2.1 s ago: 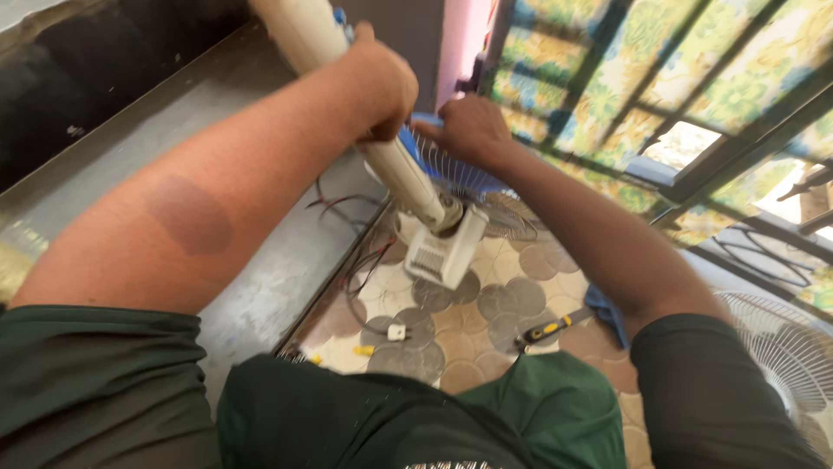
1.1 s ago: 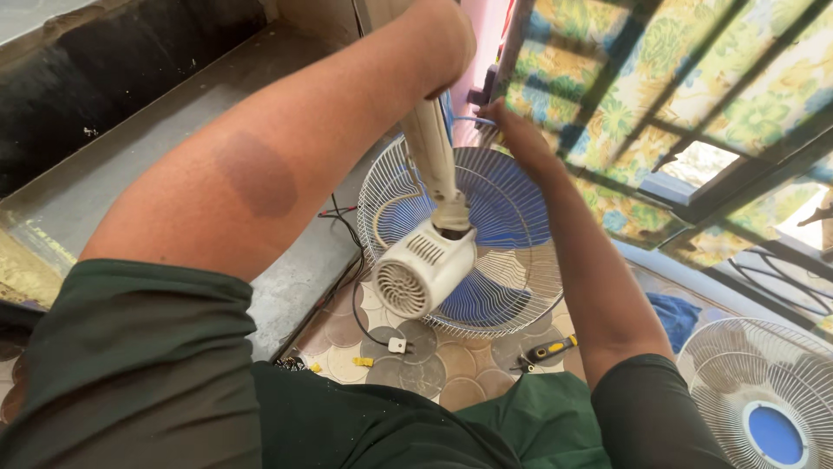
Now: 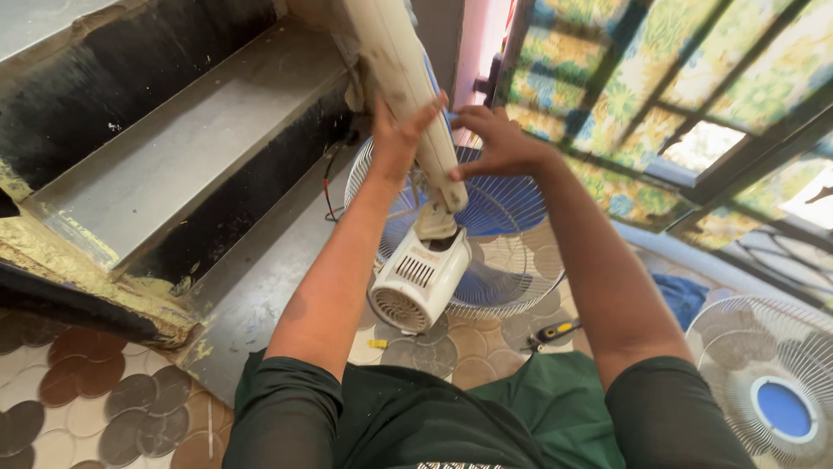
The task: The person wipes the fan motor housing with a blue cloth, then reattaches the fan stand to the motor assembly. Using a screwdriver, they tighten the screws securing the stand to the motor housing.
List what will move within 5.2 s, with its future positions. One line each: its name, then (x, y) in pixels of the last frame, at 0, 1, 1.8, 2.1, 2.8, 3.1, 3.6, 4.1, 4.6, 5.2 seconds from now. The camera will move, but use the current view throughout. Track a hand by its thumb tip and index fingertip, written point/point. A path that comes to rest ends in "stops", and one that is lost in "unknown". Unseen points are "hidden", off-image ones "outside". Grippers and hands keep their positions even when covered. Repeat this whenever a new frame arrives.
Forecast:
white fan stand column: (398, 72) (394, 91) (426, 105) (414, 116) (402, 126) (415, 120) (435, 118) (431, 109) (410, 108) (410, 109)
fan head with white motor, grille and blue blades: (440, 254) (423, 253) (418, 255) (419, 260) (426, 253) (425, 249) (428, 240) (429, 244) (422, 244) (422, 245)
left hand: (440, 104)/(409, 80) (425, 79)/(383, 55) (458, 110)/(419, 57) (444, 104)/(411, 62) (430, 122)/(397, 84) (440, 120)/(418, 76) (465, 113)/(440, 78) (456, 106)/(437, 81) (432, 147)/(412, 112) (430, 139)/(410, 109)
right hand: (451, 179)/(449, 124) (442, 170)/(435, 112) (429, 168)/(439, 131) (433, 171)/(442, 122) (441, 167)/(448, 111) (438, 166)/(447, 116) (436, 156)/(451, 115) (437, 184)/(453, 115) (420, 181)/(439, 108) (417, 183)/(438, 110)

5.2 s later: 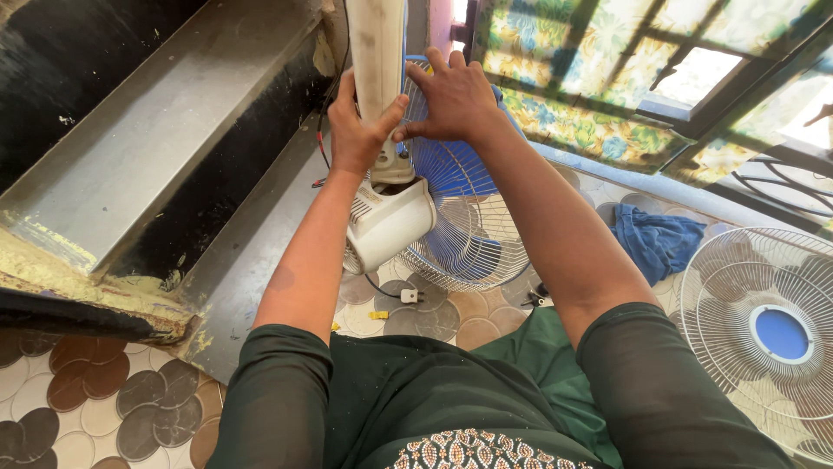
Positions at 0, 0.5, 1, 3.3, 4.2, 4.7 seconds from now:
white fan stand column: (377, 65) (369, 69) (394, 70) (414, 133) hidden hidden
fan head with white motor, grille and blue blades: (409, 212) (407, 216) (405, 217) (426, 206) hidden hidden
left hand: (403, 96)/(377, 66) (396, 98)/(372, 72) (392, 129)/(378, 43) (411, 103)/(385, 88) unknown
right hand: (396, 147)/(410, 65) (394, 149)/(406, 68) (402, 160)/(413, 89) (504, 275)/(508, 264) (516, 266)/(518, 256) (508, 265)/(504, 262)

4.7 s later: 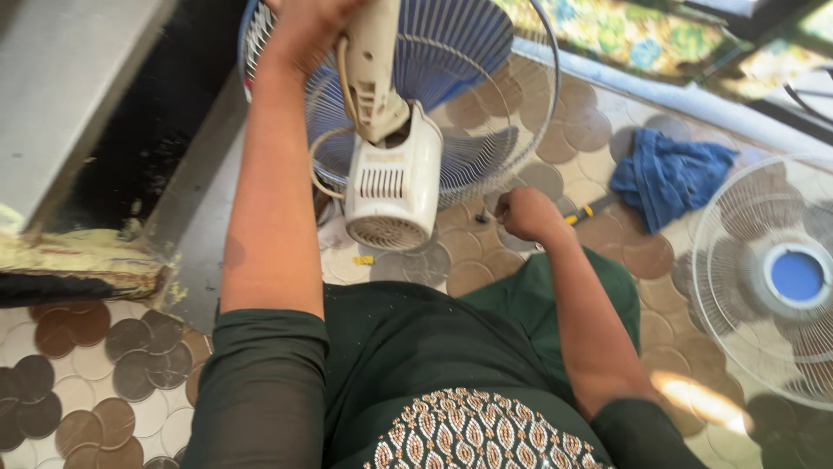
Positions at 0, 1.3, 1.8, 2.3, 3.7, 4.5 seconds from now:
white fan stand column: hidden (305, 17) outside outside outside outside
fan head with white motor, grille and blue blades: hidden (386, 182) (366, 182) (374, 177) (365, 192) (347, 196)
small metal bolt: (497, 212) (357, 117) (349, 110) (349, 97) (342, 117) hidden
right hand: (502, 217)/(499, 212) (358, 136)/(357, 128) (359, 111)/(361, 106) (368, 94)/(370, 90) (345, 127)/(349, 104) (344, 108)/(365, 131)

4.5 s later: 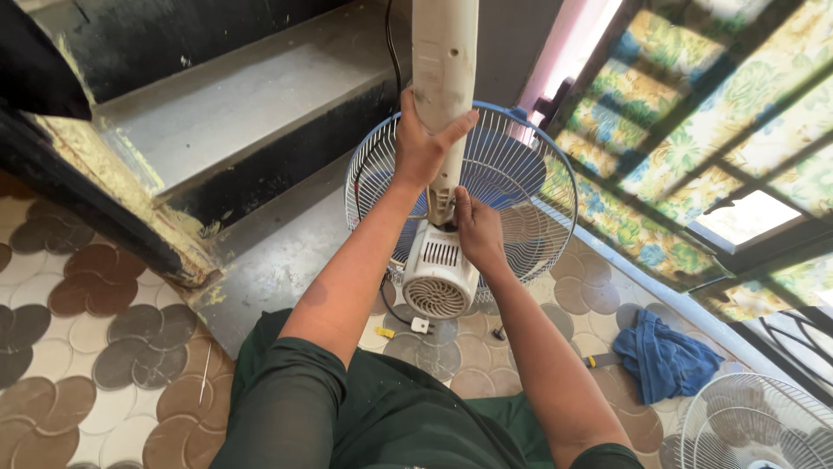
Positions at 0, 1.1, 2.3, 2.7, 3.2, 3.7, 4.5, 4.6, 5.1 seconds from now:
white fan stand column: (444, 81) (437, 95) (442, 96) (443, 106) (439, 123) (446, 137) (451, 149) (452, 137) (462, 95)
long tool with black and yellow handle: (600, 360) (600, 360) (600, 360) (600, 360) (600, 360) (600, 360) (614, 348) (618, 326) (566, 254)
left hand: (473, 115)/(435, 86) (467, 114)/(427, 91) (473, 115)/(430, 94) (471, 143)/(433, 126) (469, 160)/(435, 148) (467, 165)/(430, 140) (477, 166)/(451, 146) (478, 160)/(452, 144) (473, 152)/(452, 142)
right hand: (459, 190)/(461, 212) (453, 203)/(460, 210) (448, 206)/(461, 214) (449, 204)/(456, 207) (474, 194)/(460, 209) (533, 239)/(525, 244) (595, 323)/(605, 337) (594, 308)/(607, 314) (588, 289)/(592, 260)

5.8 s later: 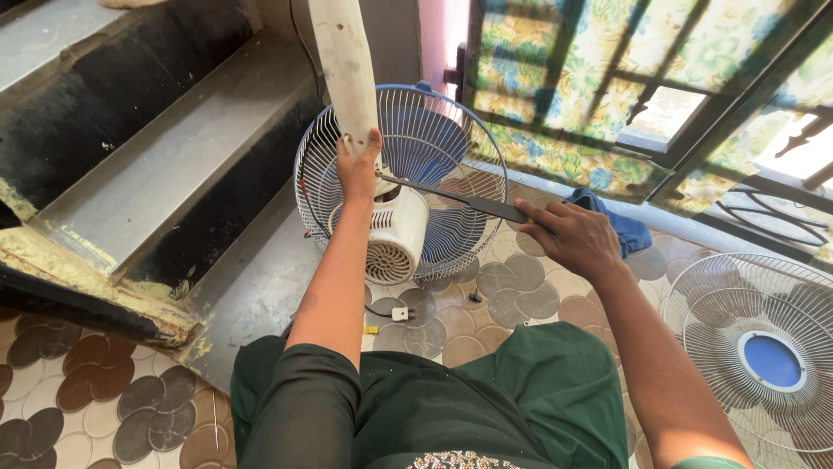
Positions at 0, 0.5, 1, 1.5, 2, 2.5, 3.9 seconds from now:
white fan stand column: (346, 68) (343, 60) (345, 67) (340, 69) (342, 76) (340, 77) (337, 84)
long tool with black and yellow handle: (484, 206) (484, 204) (483, 208) (482, 206) (482, 196) (479, 207) (480, 186)
right hand: (522, 230)/(518, 203) (521, 230)/(518, 203) (518, 233)/(516, 207) (529, 235)/(526, 218) (537, 220)/(525, 199) (528, 238)/(529, 209) (534, 206)/(543, 190)

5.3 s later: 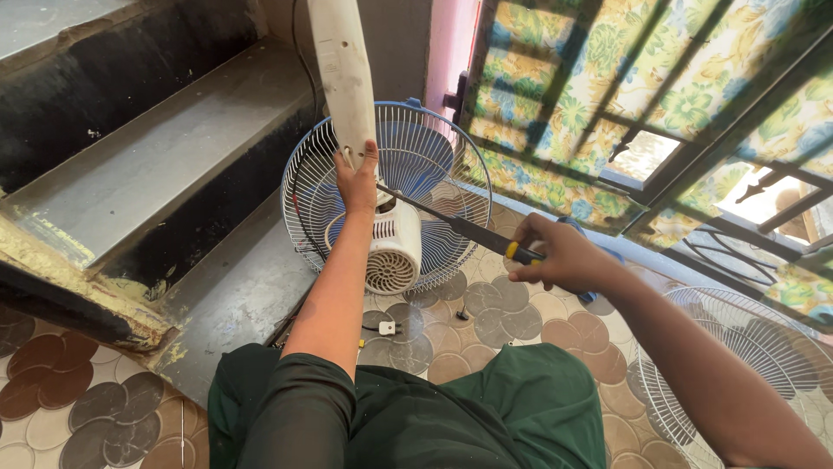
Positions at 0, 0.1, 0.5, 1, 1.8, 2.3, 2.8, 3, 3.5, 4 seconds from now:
white fan stand column: (342, 76) (342, 75) (347, 80) (350, 83) (387, 179) (384, 173) (380, 165) (378, 162) (418, 141) (407, 130)
fan head with white motor, grille and blue blades: (393, 231) (392, 231) (392, 230) (393, 232) (404, 231) (402, 232) (400, 233) (399, 234) (410, 250) (412, 251)
long tool with black and yellow handle: (469, 229) (468, 227) (474, 231) (468, 231) (532, 271) (494, 265) (494, 265) (494, 265) hidden hidden
left hand: (371, 142)/(355, 145) (371, 141)/(355, 146) (373, 141)/(355, 143) (374, 142)/(356, 145) (384, 157)/(371, 153) unknown
right hand: (514, 267)/(517, 245) (521, 263)/(521, 237) (514, 254)/(516, 241) (507, 250)/(519, 250) (514, 297)/(524, 302) (553, 314)/(569, 344) (482, 344)/(483, 339) (466, 305)/(462, 304) (398, 173)/(419, 162) (400, 176)/(407, 166)

